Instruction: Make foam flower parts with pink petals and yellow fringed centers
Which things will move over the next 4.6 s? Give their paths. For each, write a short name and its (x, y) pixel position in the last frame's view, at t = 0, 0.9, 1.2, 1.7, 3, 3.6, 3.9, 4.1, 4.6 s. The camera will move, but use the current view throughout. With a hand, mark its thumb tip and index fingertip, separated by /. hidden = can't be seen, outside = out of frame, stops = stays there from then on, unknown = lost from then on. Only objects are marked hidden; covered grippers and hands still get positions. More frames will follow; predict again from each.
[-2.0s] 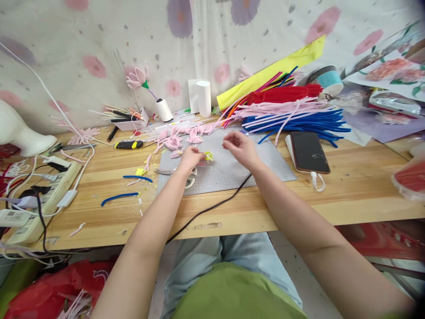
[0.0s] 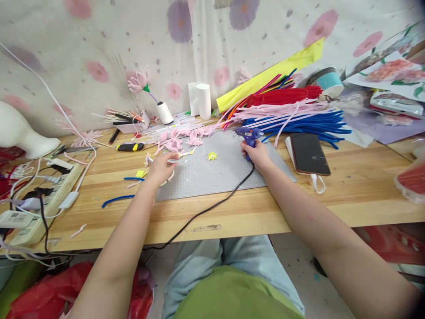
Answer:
thin white stamen strip: hidden hidden (185, 150) (185, 154) (196, 152) stops
left hand: (178, 163)/(178, 158) (185, 152)/(190, 142) (188, 152)/(183, 142) (186, 154)/(178, 147) (199, 158)/(191, 153) stops
right hand: (240, 144)/(244, 143) (242, 151)/(253, 142) (232, 164)/(240, 160) (192, 156)/(188, 148) (197, 155)/(200, 148) (197, 155)/(202, 148) (197, 155)/(202, 147) (196, 154)/(199, 145) (196, 152)/(198, 143)

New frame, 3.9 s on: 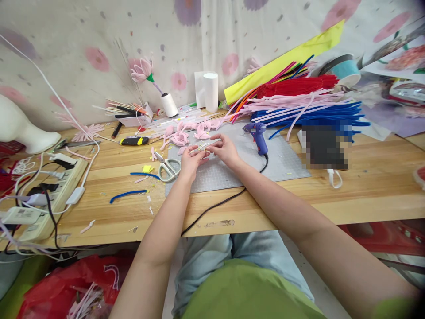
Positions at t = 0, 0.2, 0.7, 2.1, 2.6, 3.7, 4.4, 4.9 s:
thin white stamen strip: (205, 146) (204, 146) (204, 148) (203, 147) (201, 147) (203, 146) (195, 151) (148, 148)
left hand: (207, 149)/(197, 147) (207, 149)/(197, 147) (207, 150)/(197, 147) (202, 147)/(203, 150) (201, 144)/(201, 148) (208, 149)/(205, 146) (204, 154)/(192, 148) (149, 151)/(135, 149)
right hand: (206, 148)/(210, 140) (205, 148)/(208, 139) (205, 145)/(206, 136) (206, 149)/(205, 150) (211, 157)/(205, 140) (205, 144)/(214, 137) (206, 140)/(215, 134) (168, 169)/(172, 160)

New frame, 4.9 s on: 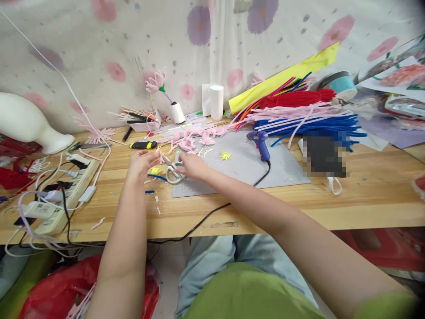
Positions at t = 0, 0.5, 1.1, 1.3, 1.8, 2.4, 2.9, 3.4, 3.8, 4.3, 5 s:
white-handled scissors: (173, 170) (179, 163) (192, 164) (193, 164) (192, 163) (178, 176) (179, 172) stops
thin white stamen strip: (158, 152) (156, 158) (170, 156) (172, 155) (172, 157) (173, 152) (219, 153) (212, 152) (216, 155) (218, 157) (221, 152)
left hand: (159, 154)/(146, 151) (156, 161)/(147, 158) (169, 160)/(165, 156) (171, 161)/(167, 157) (172, 164)/(166, 158) (173, 156)/(163, 150) (221, 155)/(211, 147) (215, 153)/(206, 150) (219, 156)/(210, 152) (221, 158)/(212, 152) (223, 153)/(214, 149)
right hand: (175, 171)/(180, 163) (175, 164)/(182, 171) (187, 171)/(197, 172) (188, 171)/(197, 171) (187, 169)/(198, 170) (178, 176)/(180, 169) (218, 149)/(221, 147) (223, 159)/(224, 147) (232, 159)/(226, 145) (239, 134)/(235, 140) (234, 142)/(228, 145)

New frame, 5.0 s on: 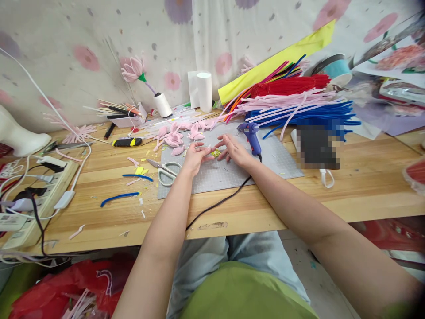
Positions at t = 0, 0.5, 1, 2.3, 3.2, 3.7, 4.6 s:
left hand: (211, 148)/(202, 144) (216, 151)/(208, 147) (215, 153)/(204, 147) (211, 145)/(211, 147) (211, 146)/(211, 147) (211, 144)/(210, 148) (204, 144)/(205, 146)
right hand: (222, 136)/(217, 140) (223, 134)/(219, 139) (211, 150)/(215, 142) (217, 139)/(225, 135) (214, 144)/(223, 139) (214, 145)/(222, 140) (241, 147)/(250, 144)

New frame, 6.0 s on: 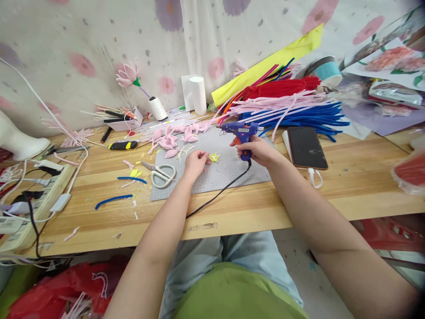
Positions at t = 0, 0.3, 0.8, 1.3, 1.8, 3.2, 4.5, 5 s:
blue hot glue gun: (242, 135) (252, 128) (241, 130) (226, 140) (234, 136) (231, 145) stops
right hand: (235, 148)/(235, 144) (242, 137)/(244, 138) (227, 138)/(233, 138) (210, 154)/(221, 146) (219, 147)/(230, 141) (225, 155)/(237, 158) stops

